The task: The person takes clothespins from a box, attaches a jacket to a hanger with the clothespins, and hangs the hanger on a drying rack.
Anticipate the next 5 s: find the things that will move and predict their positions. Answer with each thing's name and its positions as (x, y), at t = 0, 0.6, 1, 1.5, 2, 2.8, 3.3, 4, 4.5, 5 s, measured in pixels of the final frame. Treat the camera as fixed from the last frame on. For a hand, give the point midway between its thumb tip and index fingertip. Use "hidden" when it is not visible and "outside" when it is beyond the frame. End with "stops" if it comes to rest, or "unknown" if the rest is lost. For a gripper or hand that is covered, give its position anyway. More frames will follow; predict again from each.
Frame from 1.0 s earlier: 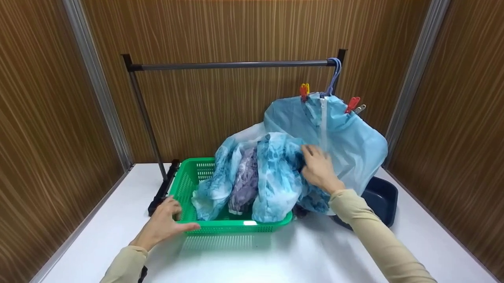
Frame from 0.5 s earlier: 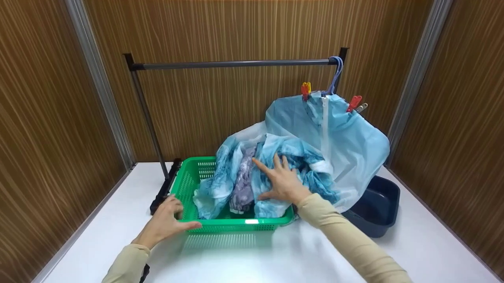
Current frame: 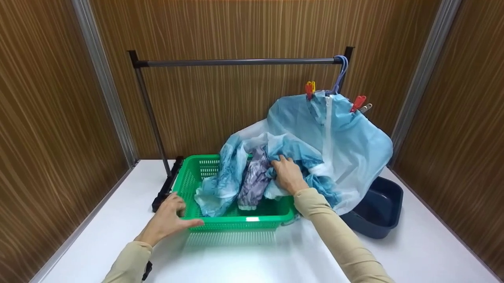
right hand: (280, 167) (291, 153) (317, 139) (313, 158) (282, 165) (312, 165) (288, 169) (281, 166) (239, 181) (233, 187)

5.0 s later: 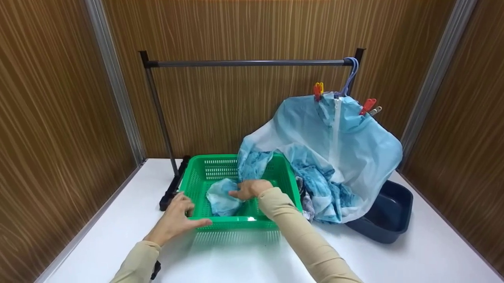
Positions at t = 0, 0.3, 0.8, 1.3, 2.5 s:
right hand: (238, 187) (259, 175) (311, 155) (311, 173) unknown

